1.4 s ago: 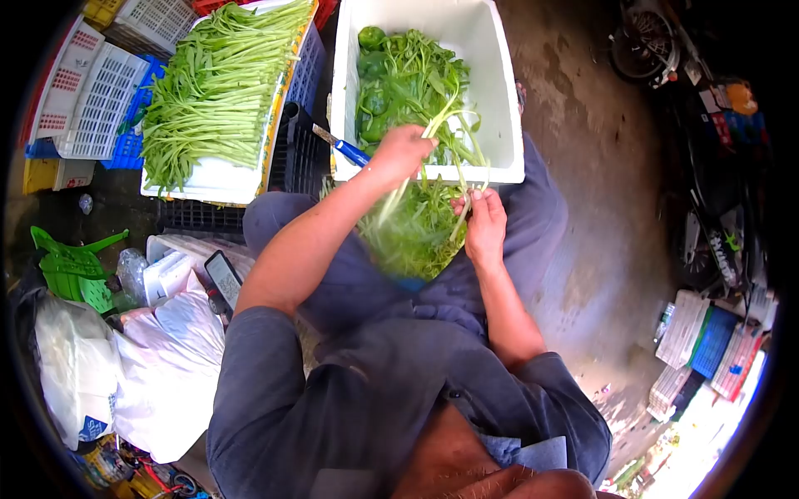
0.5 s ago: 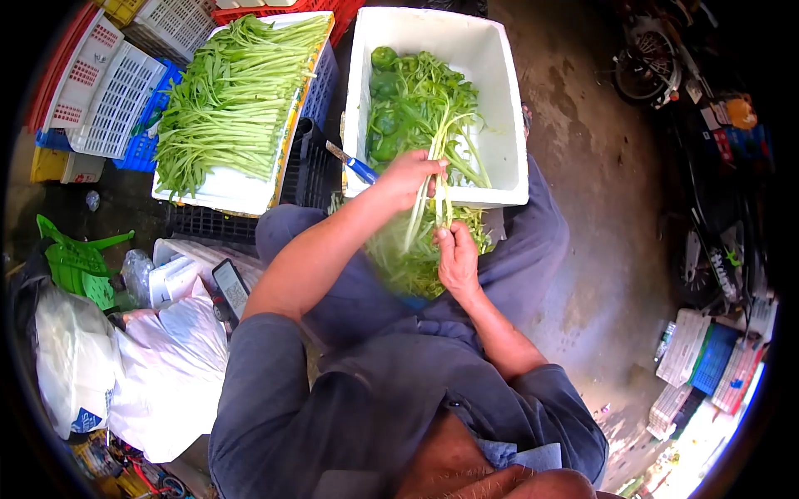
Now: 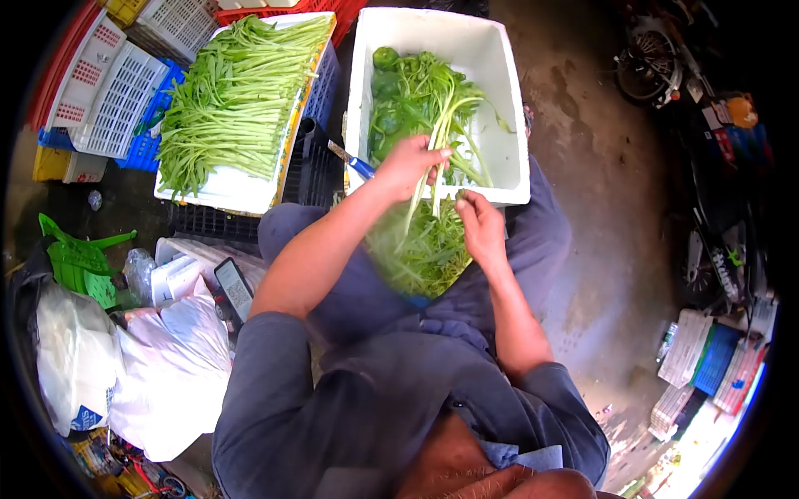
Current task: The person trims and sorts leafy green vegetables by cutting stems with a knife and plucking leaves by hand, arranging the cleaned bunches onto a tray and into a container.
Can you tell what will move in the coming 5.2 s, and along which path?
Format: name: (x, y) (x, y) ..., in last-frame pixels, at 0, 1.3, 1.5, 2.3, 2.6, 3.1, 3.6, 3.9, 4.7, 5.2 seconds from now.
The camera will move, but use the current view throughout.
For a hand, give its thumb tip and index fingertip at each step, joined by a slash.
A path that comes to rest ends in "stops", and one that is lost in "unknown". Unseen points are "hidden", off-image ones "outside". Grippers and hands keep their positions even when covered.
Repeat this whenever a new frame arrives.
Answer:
bunch of water spinach stalks: (436, 147) (451, 151) (451, 146) (464, 159) (472, 163) (459, 160) (451, 148) (445, 137) (391, 107) (406, 110)
left hand: (449, 152)/(448, 152) (457, 168)/(454, 165) (456, 163)/(455, 157) (461, 186)/(456, 170) (466, 189)/(460, 174) (459, 182)/(450, 175) (456, 155)/(463, 153) (448, 149)/(453, 146) (400, 100)/(402, 98) (423, 115)/(420, 114)
right hand: (461, 204)/(462, 195) (456, 220)/(454, 226) (436, 271)/(435, 272) (473, 168)/(474, 175) (486, 172)/(487, 174) (493, 198)/(491, 202) (467, 182)/(468, 165) (461, 191)/(459, 196) (477, 165)/(485, 163) (472, 169)/(474, 164)

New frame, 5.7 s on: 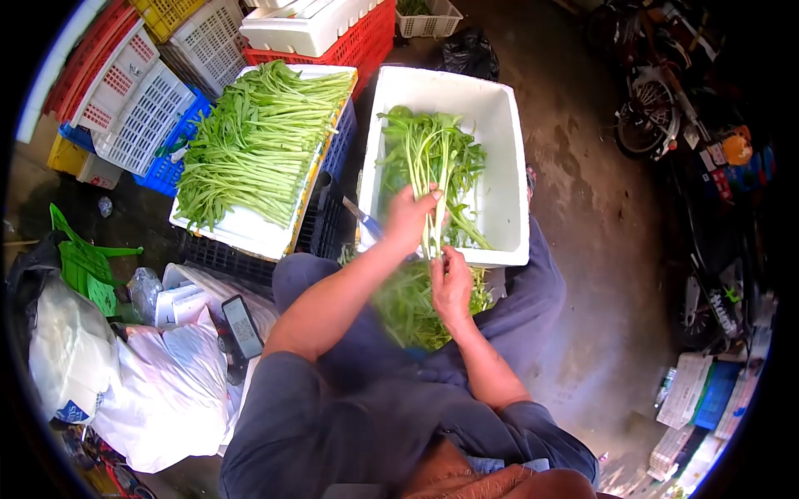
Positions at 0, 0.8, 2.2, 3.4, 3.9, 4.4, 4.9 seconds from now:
bunch of water spinach stalks: (428, 183) (444, 194) (394, 171) (419, 186) (433, 192) stops
left hand: (438, 195)/(435, 188) (449, 202)/(451, 203) (403, 157)/(402, 158) (436, 194)/(432, 190) (443, 205)/(440, 196) (445, 208)/(444, 198) (440, 203)/(438, 194)
right hand: (435, 261)/(444, 249) (459, 203)/(456, 207) (473, 230)/(481, 227) (452, 270)/(450, 267) (437, 262)/(449, 248) (463, 219)/(454, 220) (452, 247)/(450, 250)

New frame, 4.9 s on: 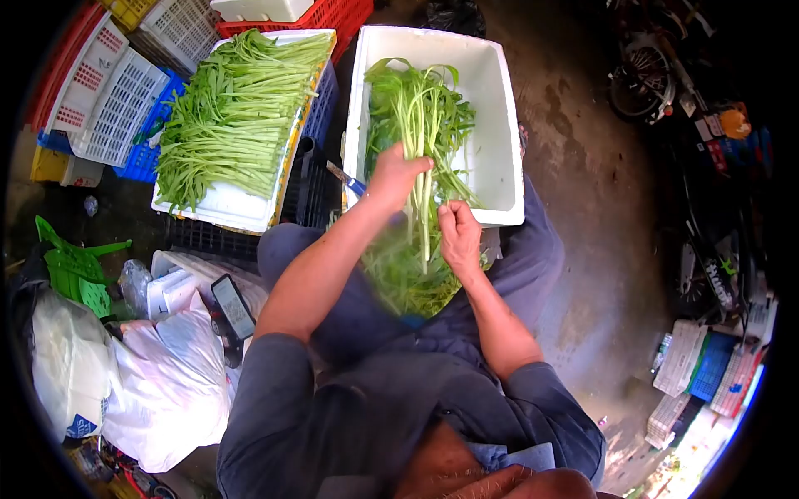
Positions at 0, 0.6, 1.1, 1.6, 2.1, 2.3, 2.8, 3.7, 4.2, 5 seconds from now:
bunch of water spinach stalks: (419, 152) (434, 154) (430, 144) (382, 124) (368, 116) (388, 127) (407, 142) (391, 133) (347, 116) (342, 111)
left hand: (430, 161)/(428, 152) (441, 164)/(448, 158) (436, 155)/(442, 152) (398, 125)/(395, 119) (389, 115)/(383, 120) (407, 128)/(403, 128) (428, 153)/(424, 146) (408, 138)/(398, 128) (357, 103)/(351, 94) (362, 106)/(360, 102)
right hand: (445, 207)/(442, 211) (473, 192)/(480, 170) (459, 188)/(457, 189) (467, 184)/(473, 182) (479, 173)/(483, 172) (483, 179)/(485, 175) (437, 214)/(446, 197) (448, 212)/(443, 218) (461, 205)/(460, 206) (443, 150)/(443, 159)

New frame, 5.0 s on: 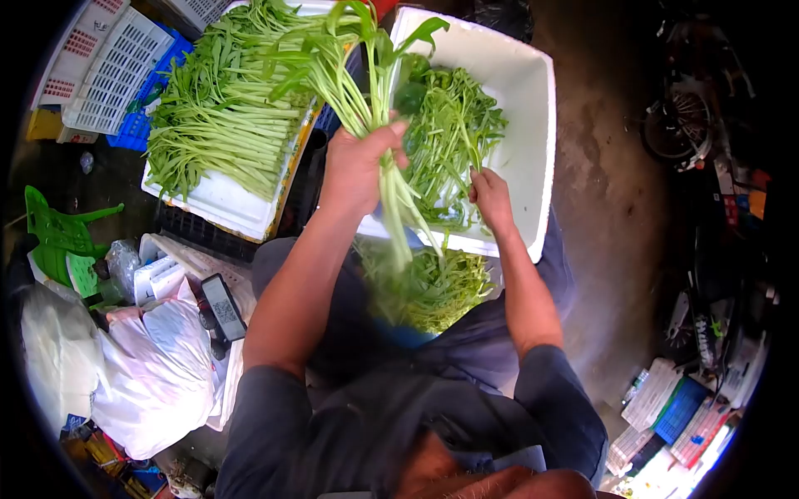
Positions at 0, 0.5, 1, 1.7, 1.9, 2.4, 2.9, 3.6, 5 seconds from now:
bunch of water spinach stalks: (371, 128) (441, 173) (443, 183) (418, 159) (437, 172) (439, 175) (393, 146) (397, 149) (456, 191)
left hand: (398, 128)/(394, 119) (465, 196)/(460, 182) (467, 198)/(463, 172) (435, 163)/(435, 146) (451, 179)/(453, 163) (452, 179)/(458, 172) (406, 133)/(405, 121) (421, 144)/(419, 139) (479, 207)/(478, 192)
right hand: (474, 174)/(471, 183) (459, 254)/(475, 231) (459, 248)/(470, 232) (460, 297)/(465, 283) (487, 260)/(494, 236) (462, 227)/(457, 228) (485, 262)/(482, 254) (501, 207)/(497, 207) (481, 232)/(475, 234)

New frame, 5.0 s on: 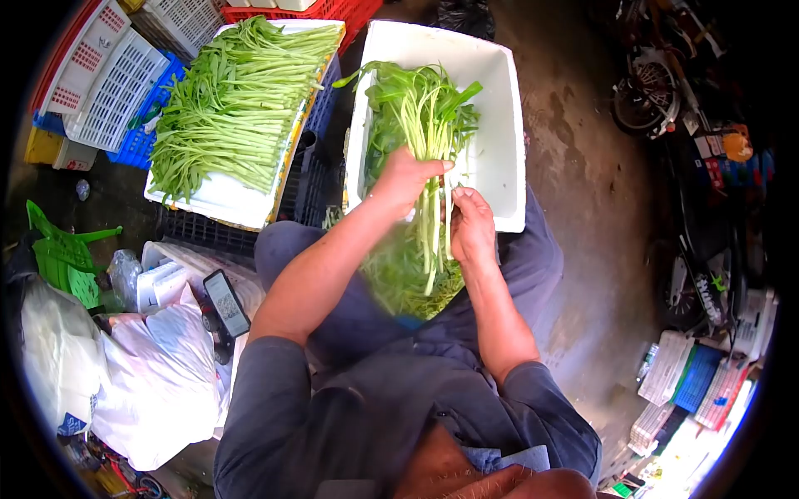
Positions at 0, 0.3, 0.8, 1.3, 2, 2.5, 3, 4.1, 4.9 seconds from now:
bunch of water spinach stalks: (429, 155) (432, 156) (423, 153) (407, 136) (390, 130) (359, 118) (355, 115) (376, 128) (349, 106)
left hand: (450, 163)/(449, 153) (450, 169)/(452, 155) (440, 163)/(440, 151) (426, 137)/(422, 126) (404, 124)/(403, 121) (374, 110)/(364, 99) (373, 106)/(367, 101) (393, 118)/(392, 114) (368, 102)/(366, 100)
right hand: (457, 190)/(453, 192) (451, 192)/(457, 172) (445, 197)/(443, 201) (470, 231)/(473, 218) (447, 220)/(452, 219) (474, 196)/(473, 196) (454, 205)/(462, 205) (470, 167)/(466, 161) (439, 150)/(444, 155)

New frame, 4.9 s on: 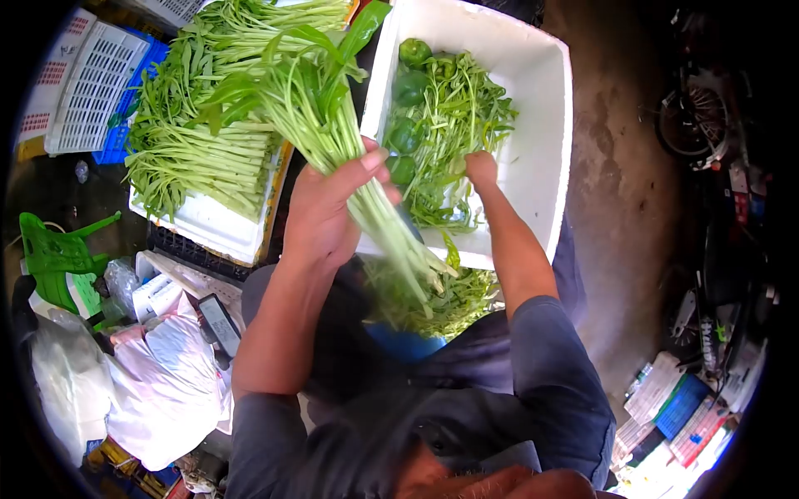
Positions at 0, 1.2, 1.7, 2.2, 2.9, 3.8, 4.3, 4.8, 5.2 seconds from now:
bunch of water spinach stalks: (346, 160) (447, 230) (447, 229) (451, 233) (392, 225) (369, 197) (349, 166) (448, 229) (432, 287)
left hand: (376, 157)/(374, 145) (473, 247)/(477, 231) (471, 243)/(474, 219) (471, 256)/(475, 238) (398, 174)/(400, 150) (359, 158)/(367, 142) (367, 160)/(363, 119) (480, 249)/(471, 209) (462, 319)/(463, 285)
right hand: (467, 156)/(472, 161) (459, 307)/(463, 296) (490, 310)/(490, 293) (470, 276)/(474, 253) (500, 346)/(504, 329) outside (410, 295)/(415, 294) (467, 337)/(516, 301) (488, 346)/(491, 312)

